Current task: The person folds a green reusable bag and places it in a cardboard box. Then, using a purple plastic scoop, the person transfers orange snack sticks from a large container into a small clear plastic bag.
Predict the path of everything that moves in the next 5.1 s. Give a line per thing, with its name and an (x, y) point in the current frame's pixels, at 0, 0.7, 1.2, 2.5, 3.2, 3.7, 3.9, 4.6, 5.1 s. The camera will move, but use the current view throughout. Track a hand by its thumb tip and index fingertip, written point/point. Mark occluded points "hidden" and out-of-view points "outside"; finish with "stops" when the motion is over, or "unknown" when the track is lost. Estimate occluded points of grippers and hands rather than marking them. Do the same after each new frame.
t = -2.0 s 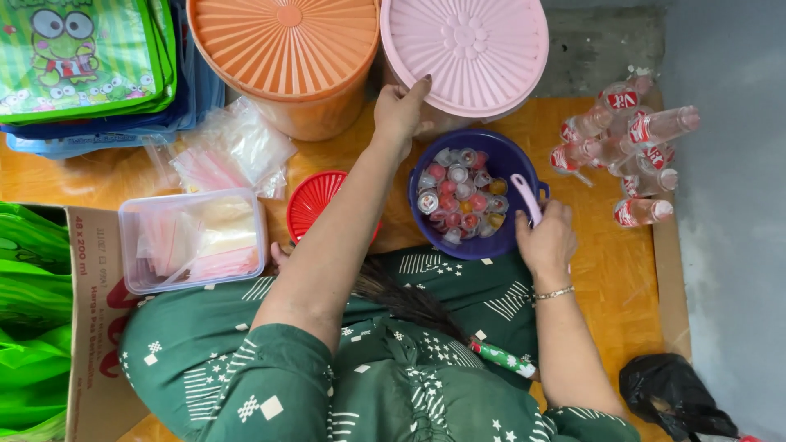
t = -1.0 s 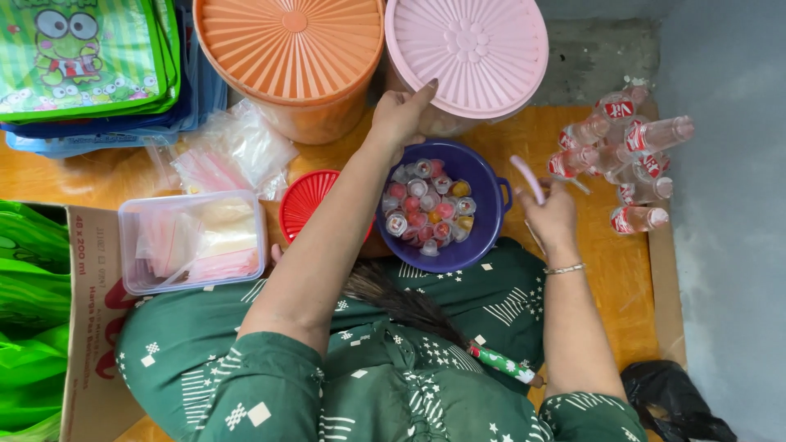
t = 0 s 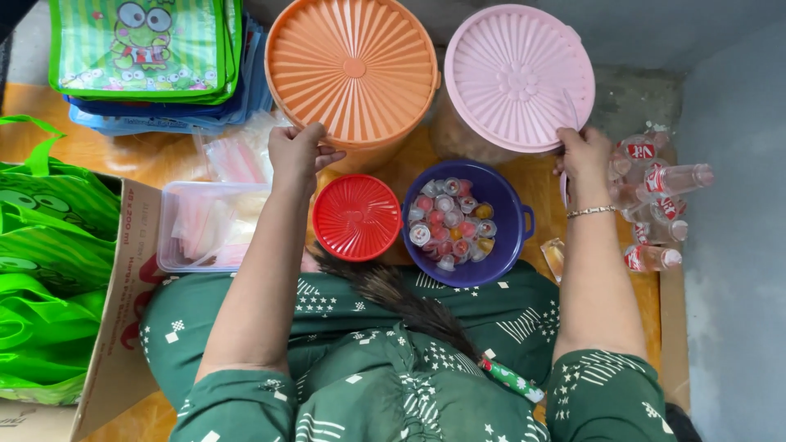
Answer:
purple plastic scoop: (569, 135) (497, 212) (443, 141) (368, 80) stops
small clear plastic bag: hidden hidden hidden hidden hidden hidden (247, 150) (202, 188) (282, 264)
left hand: (325, 128)/(306, 129) (316, 189)/(298, 178) (309, 251)/(305, 242) (283, 230)/(270, 222) (238, 196)/(233, 194) (241, 193)/(235, 191) (240, 193)/(235, 191) (201, 191)/(200, 191) (274, 296)/(267, 282)
right hand: (561, 129)/(567, 132) (491, 189)/(485, 196) (415, 157)/(420, 139) (301, 254)/(295, 247) (262, 167)/(261, 139) (244, 164)/(245, 148) (251, 157)/(255, 154) (209, 156)/(218, 149) (292, 224)/(288, 225)

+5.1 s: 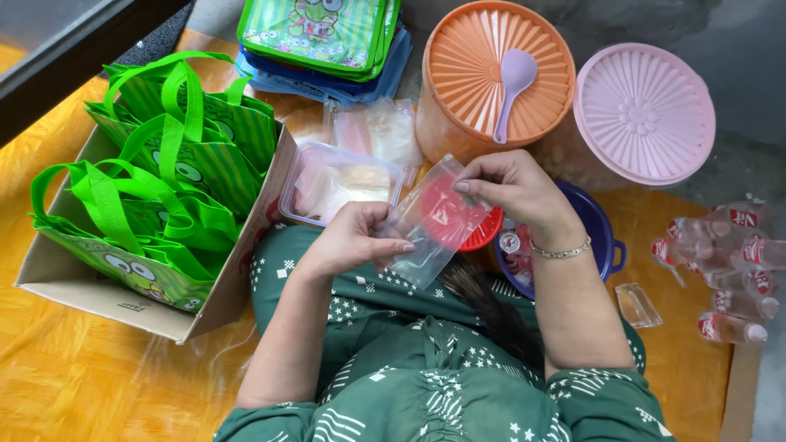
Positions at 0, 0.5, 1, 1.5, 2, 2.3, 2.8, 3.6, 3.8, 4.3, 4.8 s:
small clear plastic bag: (432, 221) (461, 220) (459, 241) (468, 252) (469, 240) (487, 229) (480, 236) (481, 246) (477, 239) (467, 232) (445, 222)
left hand: (416, 249)/(409, 236) (429, 244)/(421, 234) (419, 241)/(403, 217) (474, 244)/(448, 253) (471, 232)/(449, 245) (504, 246)/(485, 207) (460, 225)/(446, 222) (482, 294)/(483, 191) (480, 271)/(473, 193) (485, 268)/(464, 205) (466, 236)/(448, 192)
right hand: (456, 187)/(451, 188) (503, 205)/(509, 216) (493, 233)/(513, 248) (463, 259)/(473, 268) (482, 260)/(478, 247) (480, 253)/(471, 253) (509, 251)/(498, 227) (479, 253)/(477, 239) (476, 249)/(470, 233) (475, 260)/(475, 245) (513, 122)/(525, 110)

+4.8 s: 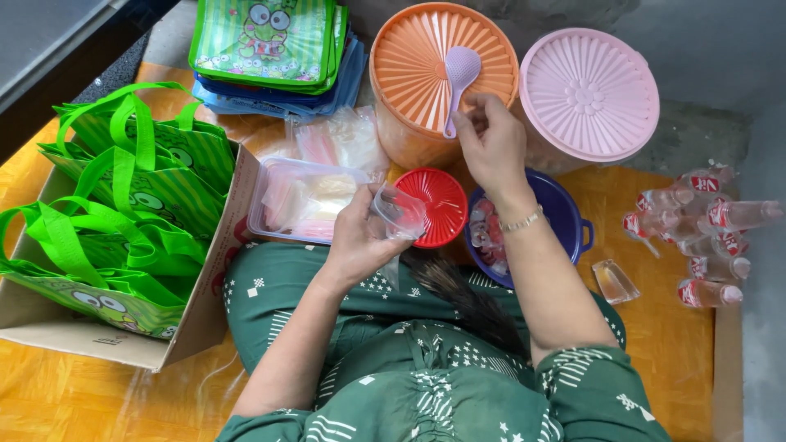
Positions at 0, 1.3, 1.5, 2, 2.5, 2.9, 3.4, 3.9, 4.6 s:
purple plastic scoop: (458, 82) (414, 137) (421, 120) (566, 95) (568, 139) (498, 74) (496, 97) (471, 112) (439, 119)
round orange ribbed lid: (445, 70) (442, 66) (447, 47) (616, 23) (597, 105) stops
small clear plastic bag: (398, 221) (383, 221) (390, 216) (377, 218) (376, 209) (383, 174) (369, 175) (398, 157) (406, 167)
left hand: (420, 232)/(397, 192) (403, 227)/(381, 198) (411, 223)/(390, 196) (399, 222)/(382, 201) (403, 218)/(380, 187) (406, 184)/(381, 154) (391, 185)/(366, 157) (413, 165)/(392, 138) (421, 174)/(403, 153)
right hand: (453, 118)/(464, 105) (439, 142)/(435, 133) (452, 129)/(446, 109) (601, 112)/(592, 94) (567, 163)/(588, 133) (509, 82)/(509, 77) (477, 101)/(481, 109) (469, 103)/(479, 110) (445, 113)/(439, 117)

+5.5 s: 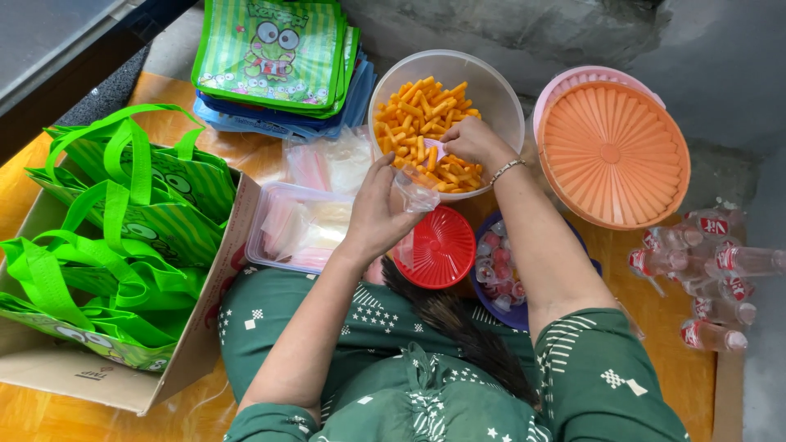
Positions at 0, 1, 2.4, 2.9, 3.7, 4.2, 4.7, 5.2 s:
purple plastic scoop: (440, 149) (502, 81) (484, 69) (479, 87) (464, 118) (464, 122) (459, 146) (458, 137)
small clear plastic bag: (415, 196) (446, 107) (447, 110) (458, 144) (461, 167) (457, 172) (458, 173) (456, 181)
scoopful of orange snack sticks: (420, 145) (477, 83) (452, 101) (454, 144) (461, 167) (457, 172) (457, 179) (456, 185)
left hand: (429, 204)/(406, 177) (463, 124)/(432, 103) (475, 114)/(435, 93) (444, 128)/(454, 120) (460, 177)/(447, 168) (450, 143)/(460, 139) (449, 144)/(459, 136) (453, 189)/(453, 166)
right hand: (445, 148)/(442, 144) (524, 77)/(513, 84) (463, 103)/(490, 77) (480, 104)/(469, 86) (499, 127)/(483, 124) (490, 134)/(471, 122) (485, 156)/(476, 144) (483, 146)/(471, 134)

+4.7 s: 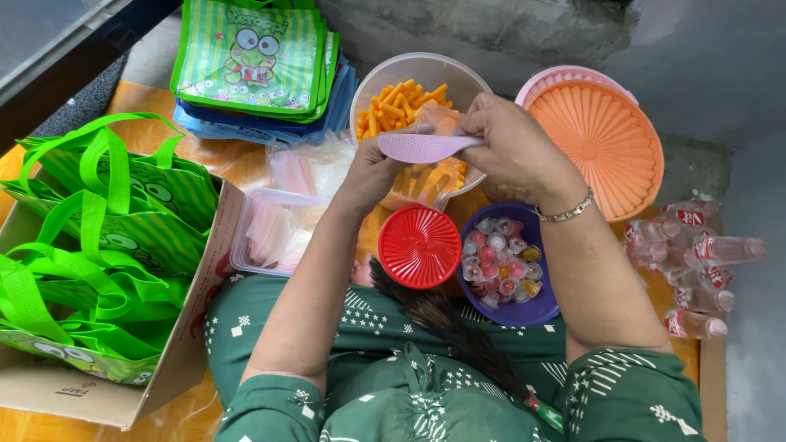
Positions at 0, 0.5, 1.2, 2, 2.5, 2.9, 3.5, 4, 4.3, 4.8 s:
purple plastic scoop: (432, 146) (431, 137) (423, 141) (443, 150) (411, 173) (426, 178) (442, 101) (447, 83) (444, 74) (449, 110)
small clear plastic bag: (432, 172) (431, 180) (434, 190) (429, 186) (407, 154) (405, 170) (351, 169) (355, 166) (362, 171) (373, 173)
scoopful of orange snack sticks: (432, 178) (431, 184) (433, 199) (427, 196) hidden hidden hidden hidden hidden hidden
left hand: (422, 144)/(432, 136) (430, 188)/(429, 166) (435, 192)/(433, 169) (419, 200)/(419, 183) (439, 202)/(383, 117) (429, 184)/(409, 145) (362, 181)/(344, 150) (367, 179)/(348, 147) (371, 183)/(356, 154) (384, 186)/(369, 155)
right hand: (457, 155)/(449, 143) (455, 145)/(444, 134) (448, 145)/(437, 136) (465, 163)/(450, 154) (432, 177)/(423, 172) (417, 185)/(415, 155) (461, 113)/(458, 104) (459, 96)/(456, 88) (462, 85)/(455, 86) (455, 106)/(463, 113)

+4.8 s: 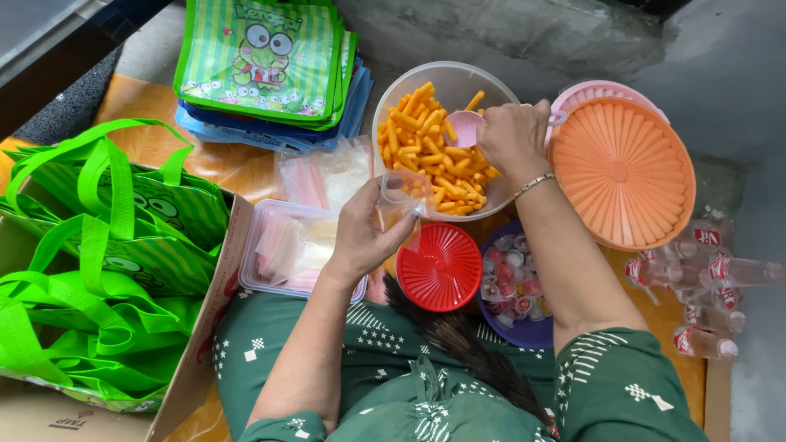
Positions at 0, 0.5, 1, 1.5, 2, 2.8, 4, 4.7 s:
purple plastic scoop: (474, 126) (467, 119) (448, 141) (436, 162) (434, 161) (445, 128) (496, 103) (492, 107)
small clear plastic bag: (403, 201) (406, 206) (410, 203) (408, 207) (399, 204) (386, 184) (453, 141) (454, 139)
scoopful of orange snack sticks: hidden hidden hidden hidden (409, 153) (434, 118) (470, 106) (457, 112)
left hand: (414, 216)/(400, 183) (417, 217)/(405, 186) (419, 218)/(407, 189) (418, 220)/(406, 190) (410, 214)/(397, 186) (397, 194)/(381, 168) (468, 146)/(447, 119) (469, 149)/(451, 115)
right hand: (482, 123)/(488, 129) (471, 119)/(475, 125) (447, 146)/(446, 152) (441, 161)/(431, 155) (434, 162)/(426, 154) (465, 134)/(455, 127) (522, 114)/(506, 102) (517, 115)/(502, 101)

